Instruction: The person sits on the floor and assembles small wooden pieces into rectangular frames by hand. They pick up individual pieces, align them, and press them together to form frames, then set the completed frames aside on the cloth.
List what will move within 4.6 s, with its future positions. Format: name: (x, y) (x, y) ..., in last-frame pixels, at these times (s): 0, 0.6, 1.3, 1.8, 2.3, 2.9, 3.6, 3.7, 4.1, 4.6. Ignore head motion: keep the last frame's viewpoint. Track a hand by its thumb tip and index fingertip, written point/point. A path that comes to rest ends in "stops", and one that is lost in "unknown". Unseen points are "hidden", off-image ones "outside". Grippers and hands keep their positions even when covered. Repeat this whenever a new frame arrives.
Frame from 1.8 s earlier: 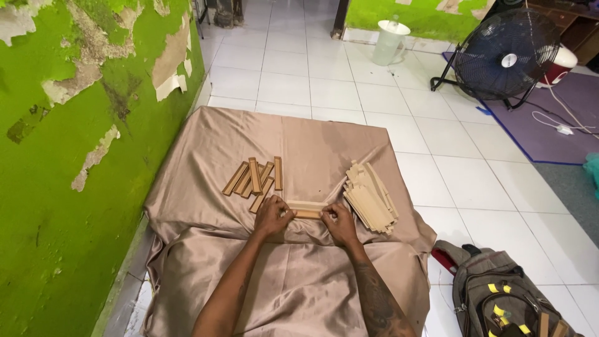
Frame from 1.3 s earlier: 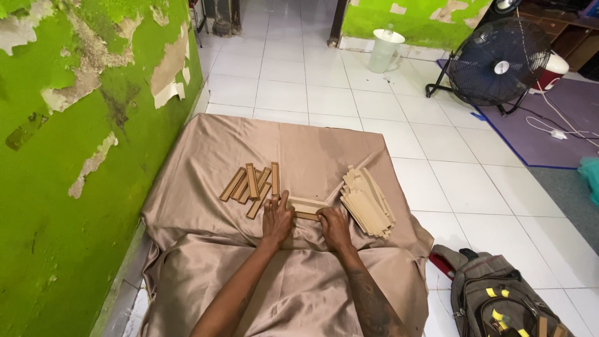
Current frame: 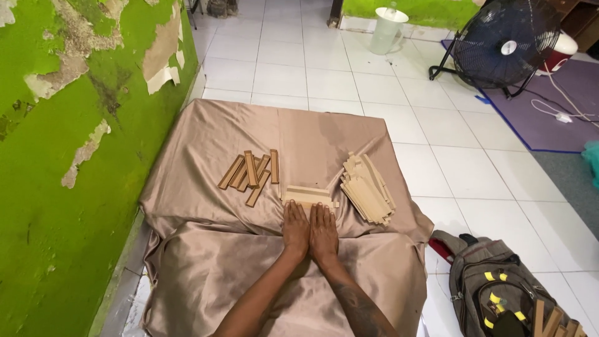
left hand: (305, 222)/(302, 206) (304, 222)/(304, 206) (310, 207)/(299, 207) (297, 204)/(294, 200) (302, 204)/(292, 199) (290, 206)/(290, 197) (295, 208)/(295, 204) (296, 207)/(295, 205) (305, 212)/(303, 211) (309, 226)/(300, 207)
right hand: (310, 225)/(312, 206) (308, 223)/(304, 205) (310, 206)/(316, 207) (320, 204)/(322, 199) (312, 202)/(326, 197) (327, 205)/(332, 195) (323, 208)/(319, 200) (320, 208)/(318, 202) (311, 212)/(306, 210) (313, 221)/(314, 207)

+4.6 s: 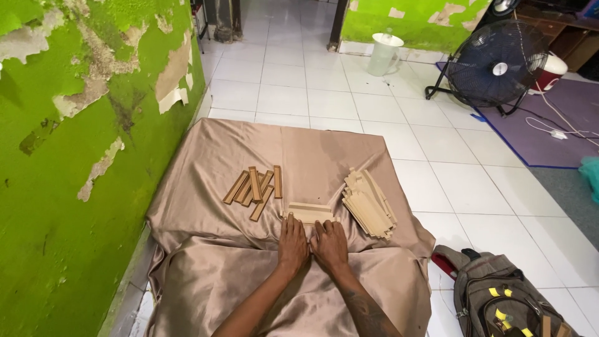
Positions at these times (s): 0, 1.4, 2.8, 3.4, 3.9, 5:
left hand: (310, 242)/(301, 224) (305, 242)/(298, 222) (315, 226)/(313, 227) (304, 231)/(302, 228) (299, 229)/(300, 230) (308, 241)/(306, 226)

